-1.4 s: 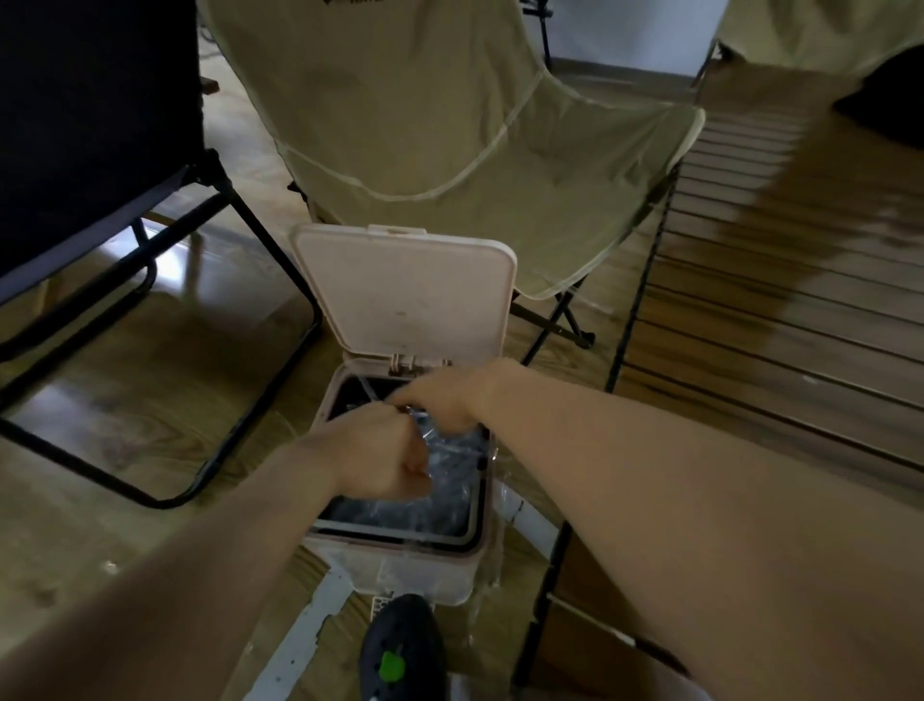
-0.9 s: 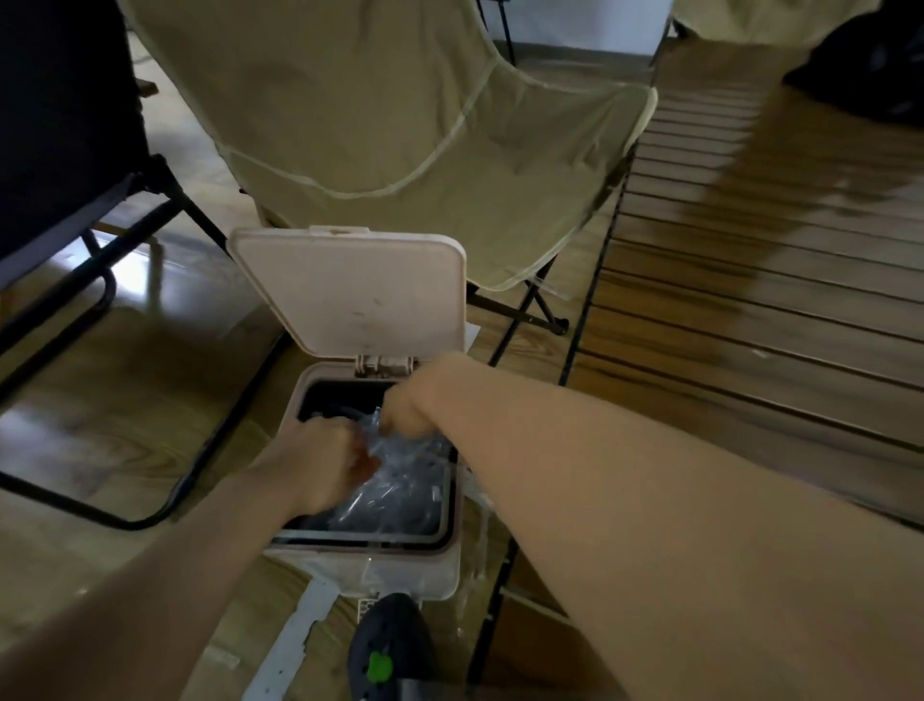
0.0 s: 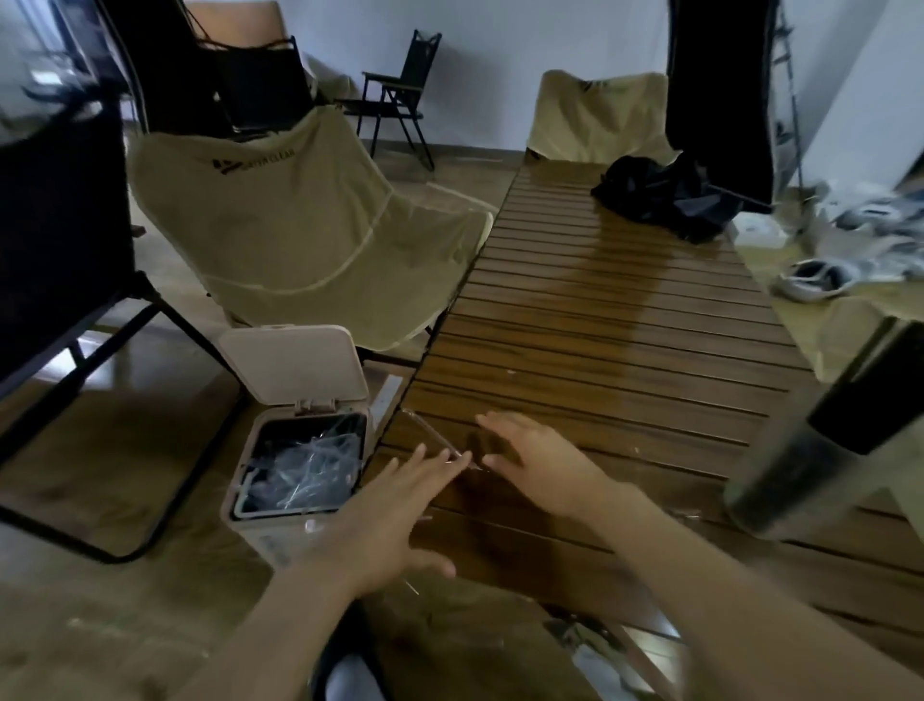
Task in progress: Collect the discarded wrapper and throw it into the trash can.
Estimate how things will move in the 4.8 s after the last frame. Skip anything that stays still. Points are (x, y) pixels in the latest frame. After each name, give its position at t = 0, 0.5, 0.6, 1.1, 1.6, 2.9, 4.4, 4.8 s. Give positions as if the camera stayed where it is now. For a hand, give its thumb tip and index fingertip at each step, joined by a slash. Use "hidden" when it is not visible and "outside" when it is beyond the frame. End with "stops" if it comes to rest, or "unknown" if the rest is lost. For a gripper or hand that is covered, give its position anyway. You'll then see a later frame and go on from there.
thin clear straw wrapper: (436, 435) (430, 476) (433, 472) (509, 476) (495, 457) (473, 454) hidden hidden
white trash can lid: (293, 364) (293, 364) (293, 364) (293, 364) (293, 364) (293, 364) (279, 364) (283, 381)
left hand: (465, 561)/(465, 443) (404, 500)/(410, 500) (402, 497)/(414, 496) (489, 487)/(502, 471) (475, 476)/(486, 464) (454, 453)/(457, 439) (261, 398)/(263, 370) unknown
right hand: (487, 458)/(475, 412) (465, 468)/(445, 453) (469, 470)/(454, 456) (593, 476)/(604, 439) (548, 457)/(579, 422) (534, 462)/(525, 450) (306, 375)/(302, 363) unknown

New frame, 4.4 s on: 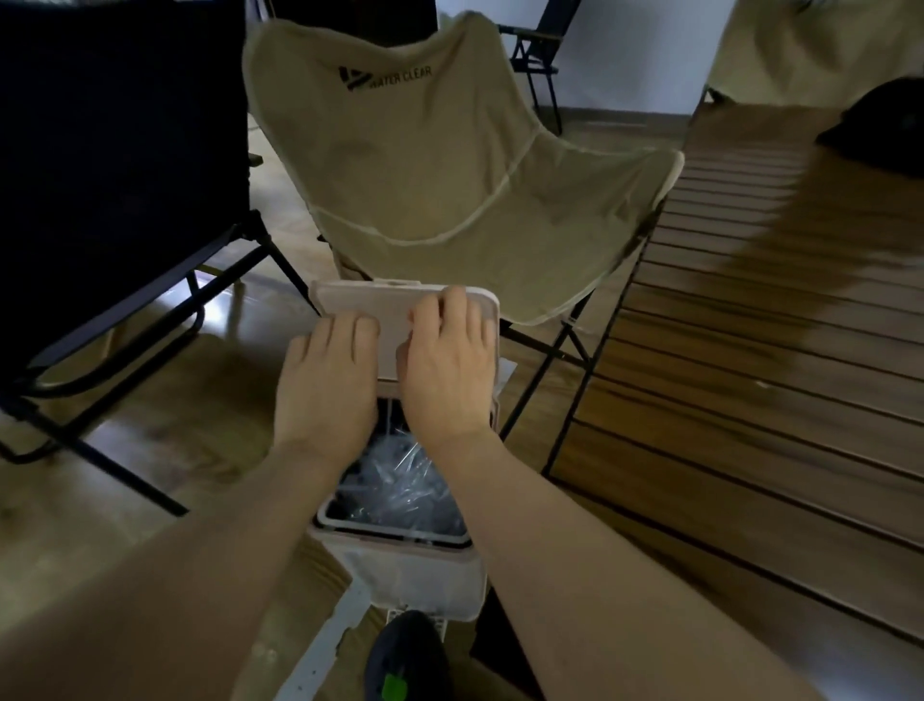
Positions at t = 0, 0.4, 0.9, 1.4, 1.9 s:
white trash can lid: (393, 327) (395, 352) (399, 388) (403, 429) (419, 469)

